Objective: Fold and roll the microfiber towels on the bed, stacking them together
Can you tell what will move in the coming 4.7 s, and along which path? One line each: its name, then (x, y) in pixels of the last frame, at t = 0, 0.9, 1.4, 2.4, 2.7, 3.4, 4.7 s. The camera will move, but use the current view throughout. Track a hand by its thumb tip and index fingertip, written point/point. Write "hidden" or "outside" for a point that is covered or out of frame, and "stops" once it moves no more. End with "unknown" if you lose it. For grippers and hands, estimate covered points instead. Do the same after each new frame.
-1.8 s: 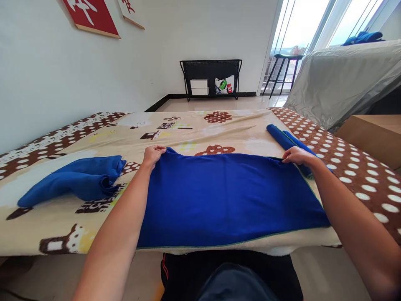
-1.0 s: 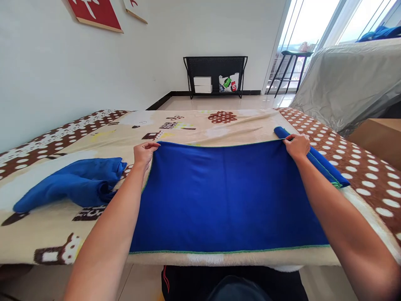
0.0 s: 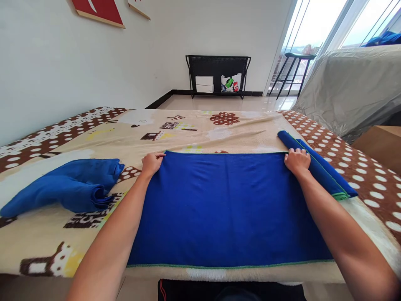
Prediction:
blue microfiber towel with green trim: (228, 209) (227, 207) (227, 200) (228, 200) (226, 198) (230, 204) (231, 210)
left hand: (165, 157)/(164, 156) (185, 160)/(182, 154) (189, 171)/(185, 162) (228, 178)/(227, 168) (195, 175)/(189, 165) (161, 206)/(161, 191) (109, 268)/(106, 273)
right hand: (288, 154)/(291, 153) (266, 158)/(266, 152) (260, 171)/(261, 161) (230, 177)/(227, 170) (261, 174)/(263, 166) (298, 204)/(295, 190) (359, 262)/(357, 263)

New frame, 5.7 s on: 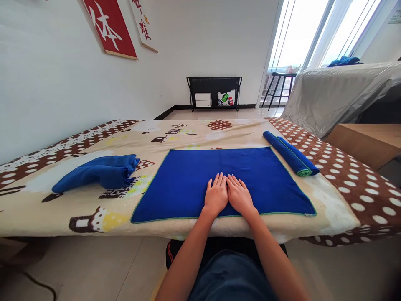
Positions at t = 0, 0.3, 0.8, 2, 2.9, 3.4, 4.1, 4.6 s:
left hand: (226, 186)/(227, 175) (226, 188)/(227, 178) (226, 188)/(227, 178) (189, 196)/(185, 185) (223, 166)/(223, 158) (175, 169)/(172, 164) (202, 158)/(200, 153) (181, 156)/(178, 153)
right hand: (229, 186)/(225, 176) (229, 189)/(226, 179) (229, 189)/(226, 179) (260, 191)/(263, 181) (222, 169)/(223, 161) (270, 166)/(269, 161) (231, 157)/(230, 152) (255, 153)/(258, 149)

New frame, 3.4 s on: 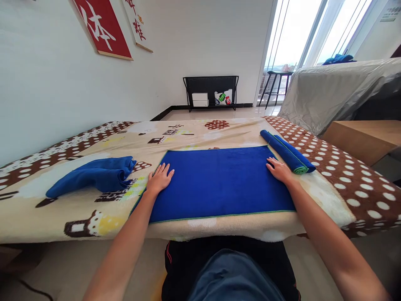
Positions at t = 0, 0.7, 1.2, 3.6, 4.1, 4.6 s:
blue microfiber towel with green trim: (219, 181) (219, 186) (220, 188) (215, 193) (220, 188) (217, 138)
left hand: (172, 170)/(169, 164) (199, 158)/(197, 154) (178, 156)/(176, 153) (218, 147)/(217, 148) (203, 128)/(201, 129) (152, 88)/(149, 82)
right hand: (268, 164)/(267, 159) (228, 157)/(228, 152) (253, 151)/(256, 148) unknown

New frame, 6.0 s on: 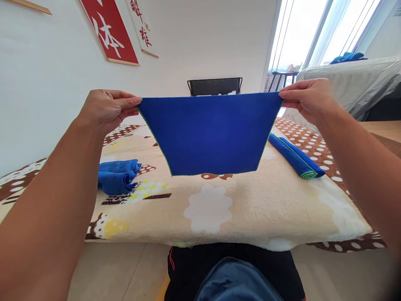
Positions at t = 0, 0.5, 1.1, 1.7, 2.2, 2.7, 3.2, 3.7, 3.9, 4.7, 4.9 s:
blue microfiber towel with green trim: (212, 134) (212, 133) (216, 130) (225, 180) (225, 186) stops
left hand: (142, 102)/(138, 100) (137, 97)/(132, 98) (159, 104)/(155, 106) (176, 206)/(169, 209) unknown

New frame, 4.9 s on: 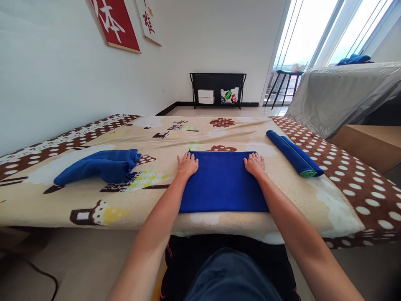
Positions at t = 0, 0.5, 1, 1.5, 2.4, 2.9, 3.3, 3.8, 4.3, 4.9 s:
left hand: (199, 159)/(196, 154) (208, 160)/(205, 154) (201, 159)/(196, 154) (194, 208)/(199, 193) (182, 221)/(188, 205) (171, 215)/(177, 209) (168, 215)/(173, 212) (167, 216)/(169, 216) (168, 213)/(169, 212) (170, 211)/(175, 211)
right hand: (244, 159)/(248, 154) (238, 160)/(240, 155) (250, 160)/(250, 156) (259, 210)/(254, 195) (271, 222)/(269, 208) (282, 213)/(277, 205) (288, 215)/(282, 210) (288, 215)/(285, 213) (287, 210)/(287, 210) (284, 208)/(284, 205)

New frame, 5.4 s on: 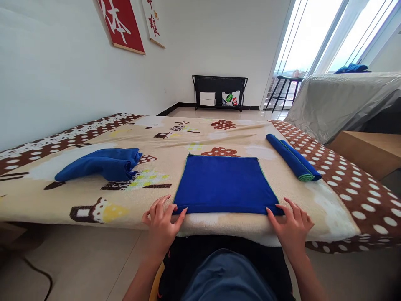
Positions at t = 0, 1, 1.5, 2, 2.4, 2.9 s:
left hand: (183, 209)/(178, 211) (218, 229)/(228, 212) (179, 221)/(189, 208) (172, 214)/(177, 207) (169, 208)/(173, 207) (174, 205)/(176, 204)
right hand: (270, 208)/(277, 206) (232, 228)/(227, 210) (271, 221)/(267, 208) (280, 215)/(277, 208) (281, 210)/(281, 207) (278, 205)/(280, 203)

